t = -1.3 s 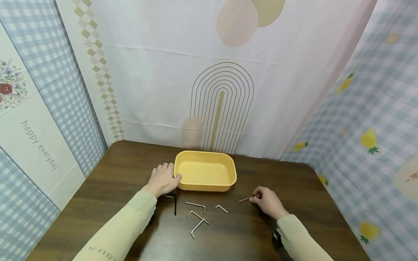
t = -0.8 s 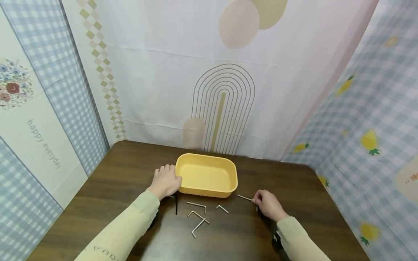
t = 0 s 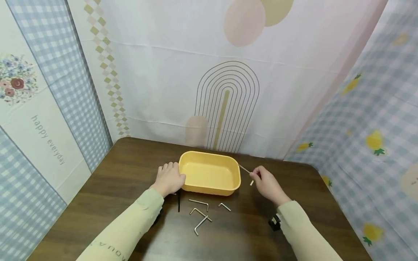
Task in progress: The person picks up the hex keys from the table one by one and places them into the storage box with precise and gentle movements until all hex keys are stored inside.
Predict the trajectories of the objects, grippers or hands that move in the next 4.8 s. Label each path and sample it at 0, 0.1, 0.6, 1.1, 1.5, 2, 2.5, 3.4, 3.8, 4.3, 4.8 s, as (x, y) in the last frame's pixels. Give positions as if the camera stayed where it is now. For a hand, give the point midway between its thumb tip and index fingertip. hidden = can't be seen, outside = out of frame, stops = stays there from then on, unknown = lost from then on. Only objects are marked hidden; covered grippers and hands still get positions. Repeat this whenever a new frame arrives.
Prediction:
brass-colored hex key: (248, 172) (239, 169) (213, 171) (208, 181) stops
small silver hex key: (225, 207) (225, 207) (225, 207) (225, 207) (225, 207) (225, 207) (225, 207) (224, 210) (227, 208) (223, 183) (216, 174)
right hand: (253, 175) (245, 172) (220, 174) (215, 180) (218, 173) (233, 184) (228, 207) (228, 210) (231, 208) (228, 184) (221, 175)

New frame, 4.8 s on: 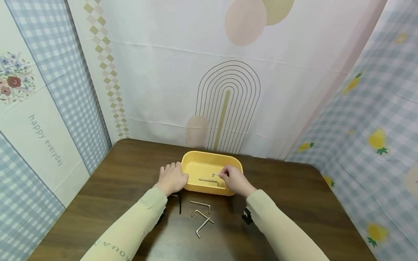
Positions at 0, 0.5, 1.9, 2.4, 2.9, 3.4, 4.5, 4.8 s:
silver hex key: (202, 225) (202, 225) (202, 225) (202, 225) (203, 225) (202, 225) (218, 184) (219, 175)
right hand: (222, 175) (221, 176) (213, 193) (209, 215) (207, 223) (208, 224) (225, 185) (226, 177)

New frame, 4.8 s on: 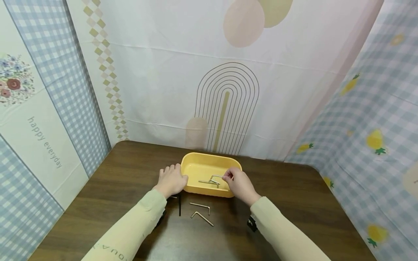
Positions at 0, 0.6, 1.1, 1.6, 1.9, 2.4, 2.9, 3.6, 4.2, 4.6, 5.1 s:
brass-colored hex key: (202, 217) (202, 217) (202, 217) (202, 217) (202, 217) (202, 217) (202, 217) (203, 217) (204, 221) (209, 211) (219, 184)
right hand: (226, 178) (221, 176) (222, 176) (220, 174) (218, 184) (214, 203) (210, 218) (212, 220) (215, 225) (218, 215) (225, 188)

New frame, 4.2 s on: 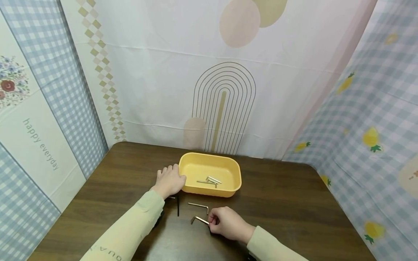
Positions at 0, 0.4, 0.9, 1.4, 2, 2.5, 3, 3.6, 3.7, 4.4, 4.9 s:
brass-colored hex key: (202, 220) (207, 210) (217, 183) (216, 177) (215, 179) stops
brass-colored hex key: (199, 205) (199, 205) (199, 205) (199, 205) (199, 205) (199, 205) (199, 205) (199, 205) (199, 205) (200, 211) (202, 218)
right hand: (213, 225) (216, 215) (223, 188) (222, 179) (222, 180) (221, 178) (216, 183) (209, 208) (208, 209) (207, 212) (210, 216)

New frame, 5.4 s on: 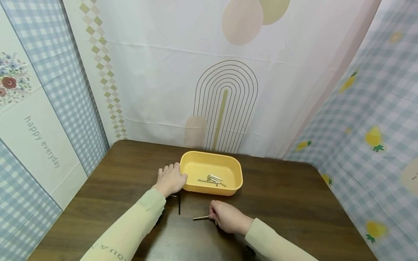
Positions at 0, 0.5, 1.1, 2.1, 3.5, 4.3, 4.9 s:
brass-colored hex key: (204, 217) (209, 196) (213, 174) (210, 185) stops
left hand: (184, 170) (184, 171) (184, 170) (184, 170) (167, 195) (162, 196) (160, 190)
right hand: (212, 215) (216, 196) (220, 176) (221, 175) (241, 179) stops

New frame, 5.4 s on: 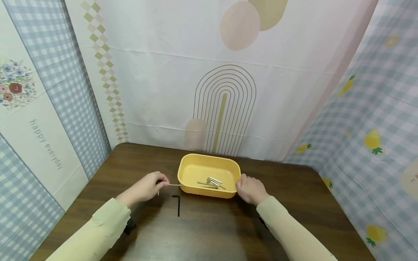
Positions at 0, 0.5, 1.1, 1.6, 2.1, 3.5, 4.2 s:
brass-colored hex key: (168, 185) (180, 174) (198, 176) (199, 181) (204, 183) stops
left hand: (169, 184) (180, 174) (198, 176) (198, 178) (194, 181) (179, 207) (179, 204)

